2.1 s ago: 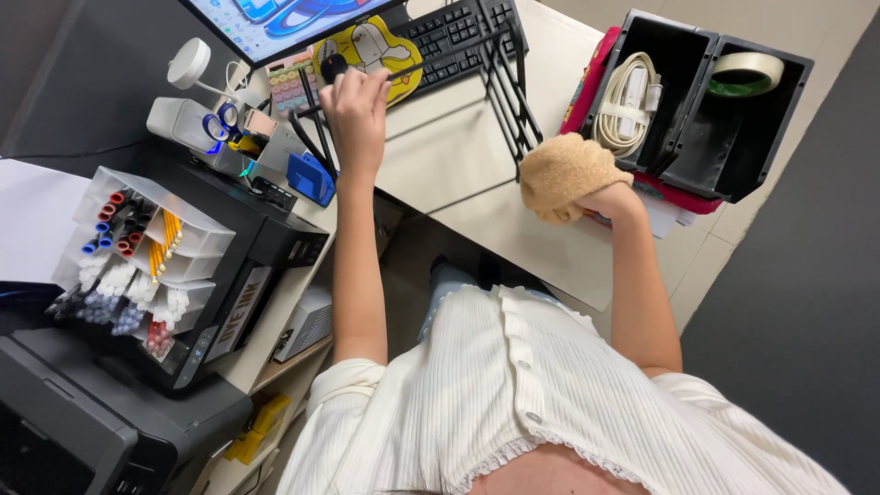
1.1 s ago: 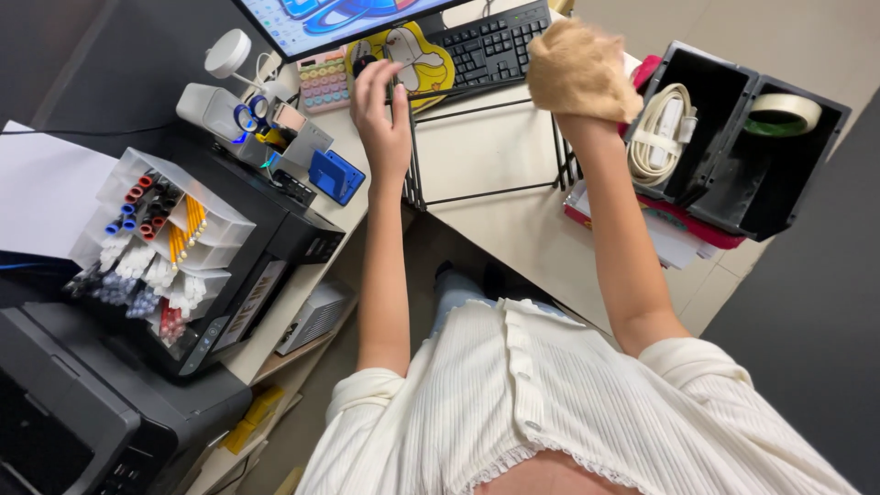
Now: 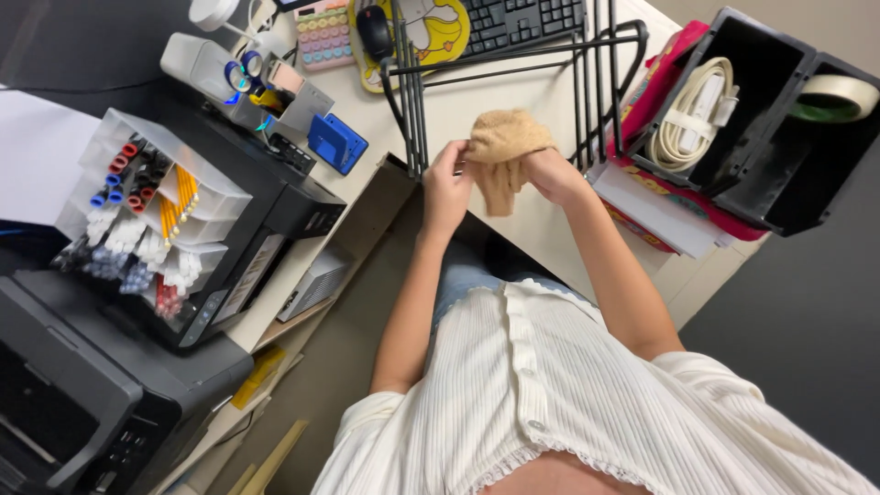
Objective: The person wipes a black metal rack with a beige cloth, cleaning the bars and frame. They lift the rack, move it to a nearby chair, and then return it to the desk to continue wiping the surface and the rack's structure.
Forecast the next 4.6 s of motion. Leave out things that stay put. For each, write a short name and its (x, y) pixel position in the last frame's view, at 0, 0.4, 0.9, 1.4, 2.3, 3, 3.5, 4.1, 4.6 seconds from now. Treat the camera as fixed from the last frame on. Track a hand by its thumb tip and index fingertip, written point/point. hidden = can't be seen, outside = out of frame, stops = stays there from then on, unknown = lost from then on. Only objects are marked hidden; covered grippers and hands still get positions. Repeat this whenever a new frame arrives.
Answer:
black metal wire rack: (509, 89) (509, 89) (509, 89) (509, 89) (487, 66) (483, 49) stops
beige cloth: (505, 151) (508, 153) (524, 164) (484, 154) (410, 82) (400, 44) (410, 83) (406, 68) (403, 56)
left hand: (475, 159)/(469, 138) (465, 135)/(464, 132) (516, 182)/(509, 148) (485, 149)/(488, 140) (372, 64)/(368, 30) (364, 61)/(365, 30) stops
right hand: (511, 145)/(498, 135) (541, 149)/(530, 141) (524, 147)/(527, 146) (489, 164)/(481, 125) (395, 78)/(398, 66) (381, 1)/(383, 0) (389, 36)/(394, 34) (385, 29)/(394, 7) (384, 21)/(387, 7)

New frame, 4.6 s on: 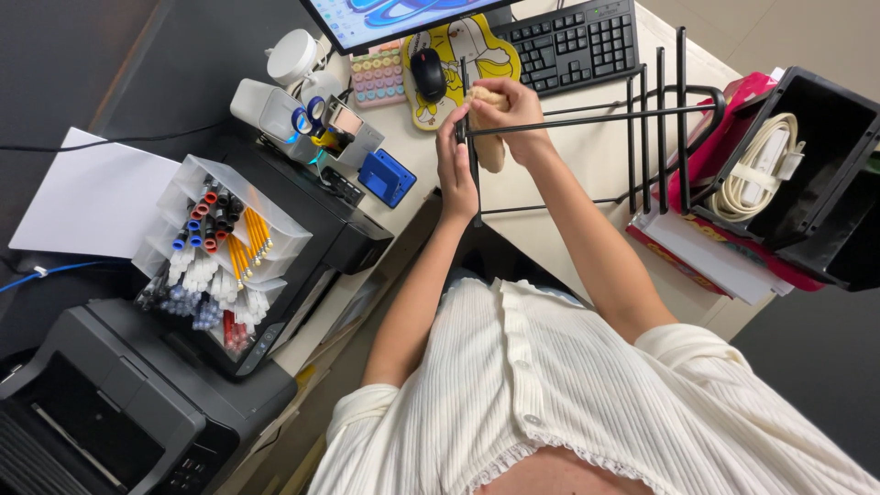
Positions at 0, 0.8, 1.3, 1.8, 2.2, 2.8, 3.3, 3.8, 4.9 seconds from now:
black metal wire rack: (580, 138) (579, 142) (577, 146) (570, 161) (562, 167) (565, 169) (558, 166) (561, 145) (558, 144)
beige cloth: (487, 131) (481, 102) (483, 117) (484, 203) (480, 244) (481, 228) (476, 210) (476, 190) (476, 173)
left hand: (459, 143)/(460, 111) (457, 145)/(459, 110) (458, 149)/(460, 114) (452, 155)/(457, 122) (443, 161)/(446, 125) (465, 182)/(464, 157) (459, 180)/(461, 152) (456, 175)/(454, 145) (455, 178)/(447, 143)
right hand: (473, 100)/(475, 85) (468, 68)/(475, 60) (472, 83)/(472, 67) (476, 186)/(474, 171) (480, 241)/(474, 229) (481, 217)/(478, 205) (474, 209)/(476, 200) (469, 172)/(473, 162) (474, 171)/(478, 160)

